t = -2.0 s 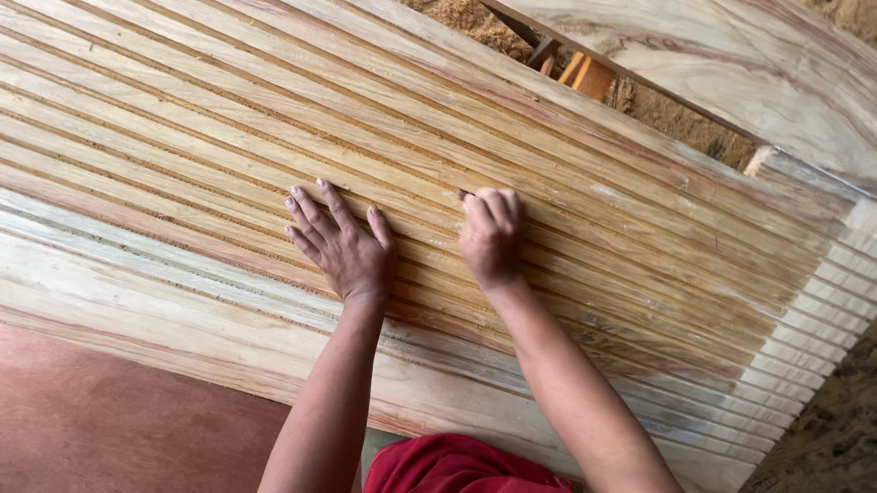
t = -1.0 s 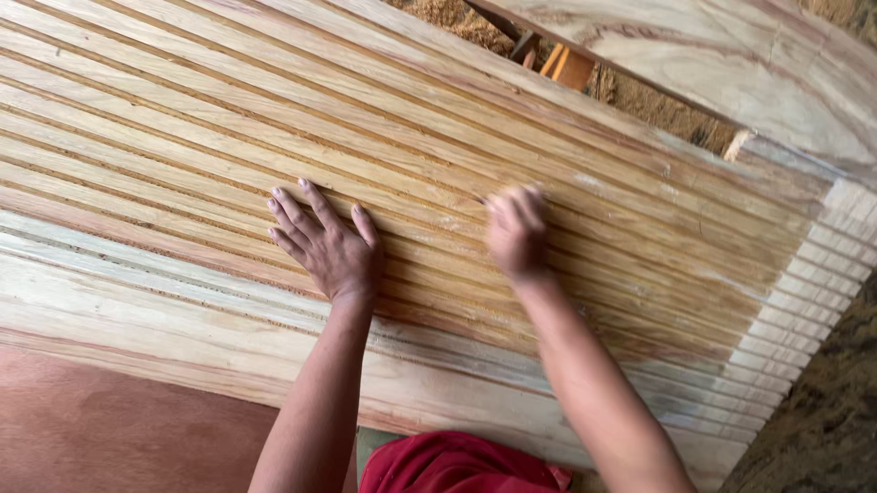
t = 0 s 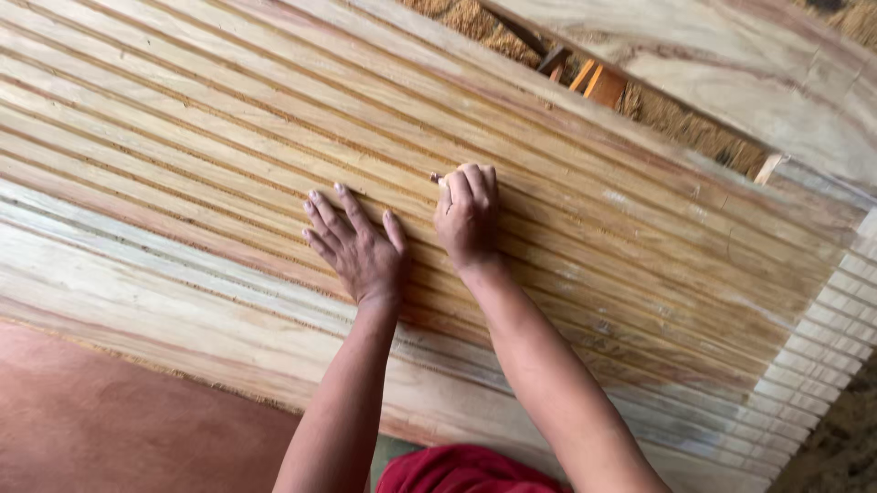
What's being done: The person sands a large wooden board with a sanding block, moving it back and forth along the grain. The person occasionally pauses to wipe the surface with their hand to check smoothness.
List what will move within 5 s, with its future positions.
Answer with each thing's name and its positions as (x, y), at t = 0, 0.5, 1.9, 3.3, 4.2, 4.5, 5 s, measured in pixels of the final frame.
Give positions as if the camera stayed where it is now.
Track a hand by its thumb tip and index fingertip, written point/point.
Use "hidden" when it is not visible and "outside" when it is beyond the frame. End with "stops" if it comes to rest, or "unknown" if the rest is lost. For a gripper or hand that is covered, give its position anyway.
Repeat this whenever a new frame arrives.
folded brown sandpaper strip: (438, 179) (443, 173) (384, 156) (323, 121) (267, 102) (211, 78) (181, 68)
left hand: (388, 215)/(335, 189) (388, 208)/(333, 182) (388, 220)/(345, 188) (300, 169)/(251, 134) (301, 171)/(251, 142) stops
right hand: (454, 191)/(454, 198) (452, 178)/(460, 188) (395, 159)/(396, 166) (344, 124)/(346, 132) (276, 99)/(277, 103) (225, 80)/(231, 83) (194, 75)/(192, 73)

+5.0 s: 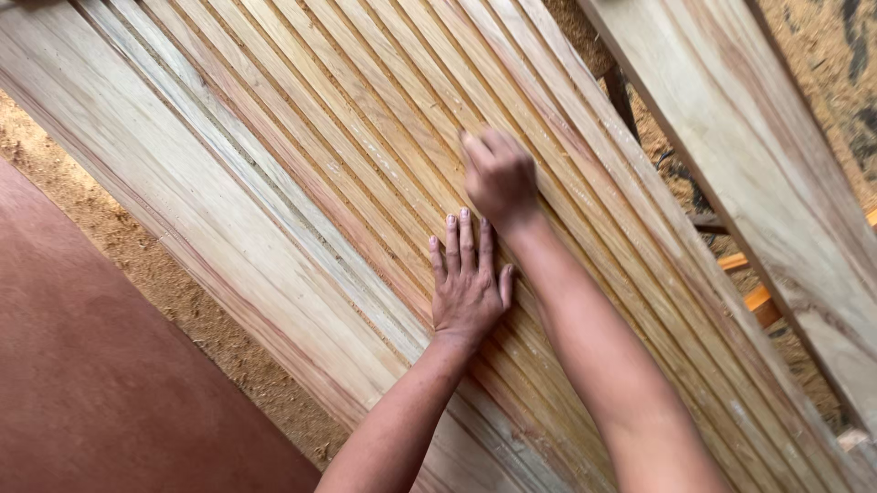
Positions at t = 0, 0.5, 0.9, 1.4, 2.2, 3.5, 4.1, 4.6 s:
folded brown sandpaper strip: (465, 136) (513, 209) (506, 199) (579, 288) (533, 218) (509, 196) (555, 254) (593, 303)
right hand: (471, 146)/(468, 143) (526, 225)/(519, 214) (516, 215)/(512, 210) (588, 291)/(594, 296) (539, 220)/(541, 229) (514, 202)/(518, 204) (556, 257)/(552, 246) (616, 323)/(609, 312)

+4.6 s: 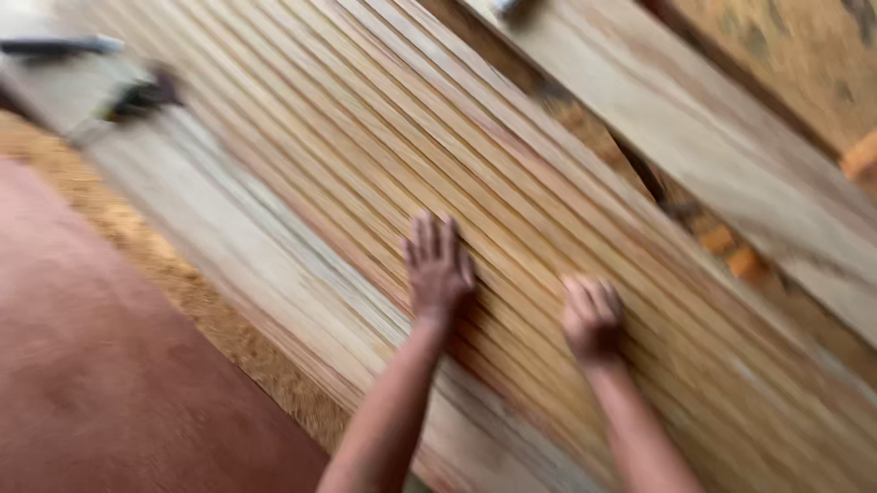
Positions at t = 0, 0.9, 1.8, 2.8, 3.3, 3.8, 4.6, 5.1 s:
folded brown sandpaper strip: (568, 283) (652, 354) stops
left hand: (469, 253)/(446, 216) (459, 253)/(436, 219) outside outside outside outside outside outside
right hand: (576, 294)/(566, 284) outside outside outside outside outside outside outside

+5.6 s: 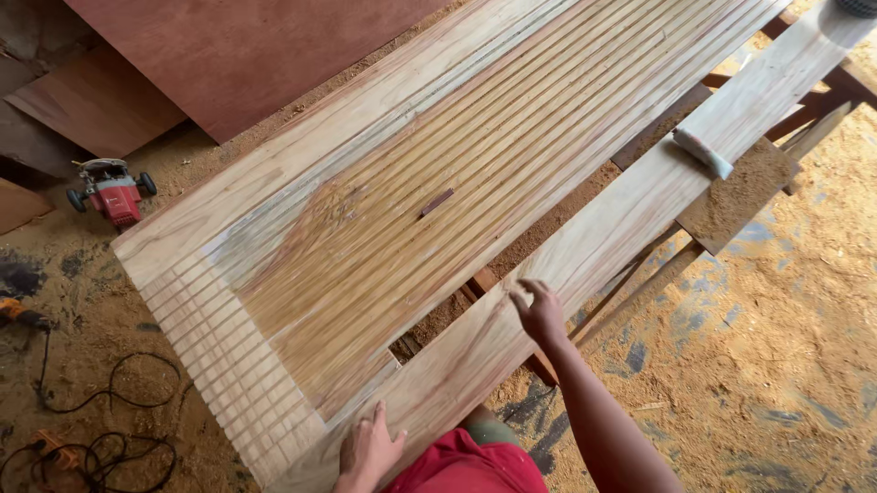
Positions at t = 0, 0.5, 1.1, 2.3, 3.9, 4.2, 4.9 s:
folded brown sandpaper strip: (436, 203) (436, 203) (452, 196) (415, 197) (286, 193) (292, 195) (326, 168)
left hand: (399, 435)/(376, 404) (431, 233)/(414, 212) (453, 198)/(448, 194) (415, 195)/(413, 199) (276, 198)/(278, 200) (284, 195)/(287, 198) (282, 181)/(282, 179)
right hand: (511, 294)/(519, 282) (542, 217)/(571, 213) (542, 215)/(568, 217) (544, 217)/(567, 219) unknown

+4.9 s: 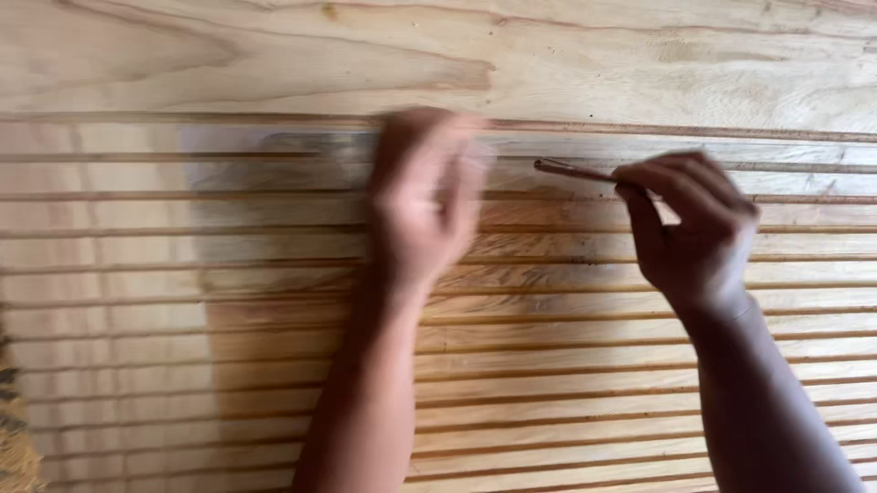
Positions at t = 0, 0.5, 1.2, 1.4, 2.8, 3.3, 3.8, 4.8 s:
folded brown sandpaper strip: (582, 173) (545, 149) (571, 155) (520, 156) (498, 158) (547, 155) (456, 130) (425, 152)
left hand: (475, 142)/(479, 133) (308, 108)/(316, 110) (350, 106)/(355, 113) (346, 107)/(354, 110) (345, 105)/(354, 107) (333, 101)/(342, 103) (308, 114)/(315, 111) (226, 142)/(233, 130)
right hand: (617, 174)/(614, 170) (560, 152)/(561, 141) (567, 150)/(572, 148) (535, 154)/(542, 162) (534, 155)/(532, 162) (532, 140)/(529, 150) (490, 131)/(493, 139) (434, 144)/(432, 150)

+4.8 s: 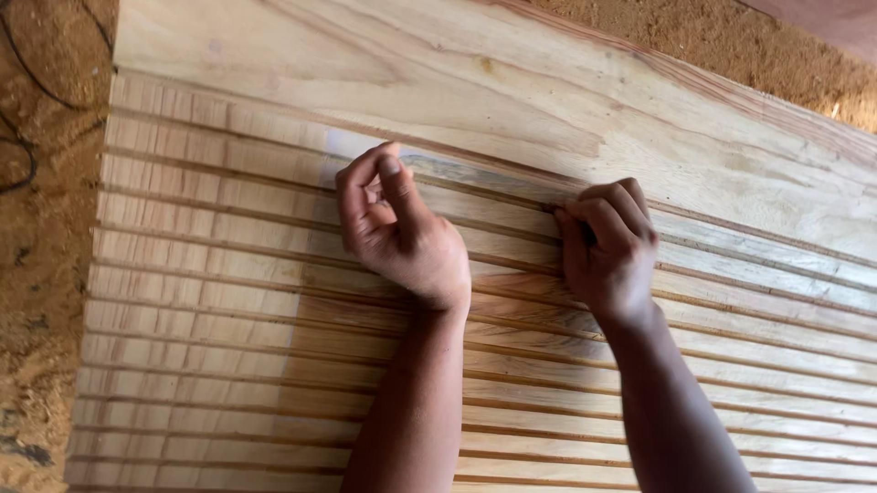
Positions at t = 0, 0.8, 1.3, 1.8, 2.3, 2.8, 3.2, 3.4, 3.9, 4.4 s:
folded brown sandpaper strip: (555, 208) (591, 211) (695, 242) (748, 256) (616, 259) (479, 217) (489, 229) (518, 233) (555, 241) (567, 228)
left hand: (386, 161)/(393, 152) (391, 158)/(398, 150) (382, 153)/(389, 150) (394, 142)/(395, 150) (414, 151)/(402, 126) (344, 166)/(336, 143) (334, 163)/(329, 140) (328, 152)/(328, 133) (557, 255)/(567, 236) (560, 234)/(550, 238)
right hand: (545, 200)/(548, 206) (586, 204)/(584, 209) (694, 242)/(695, 241) (735, 256)/(740, 258) (618, 258)/(623, 256) (510, 225)/(513, 233) (501, 232)/(507, 234) (640, 304)/(685, 280) (703, 388)/(764, 399) (743, 406)/(779, 408)

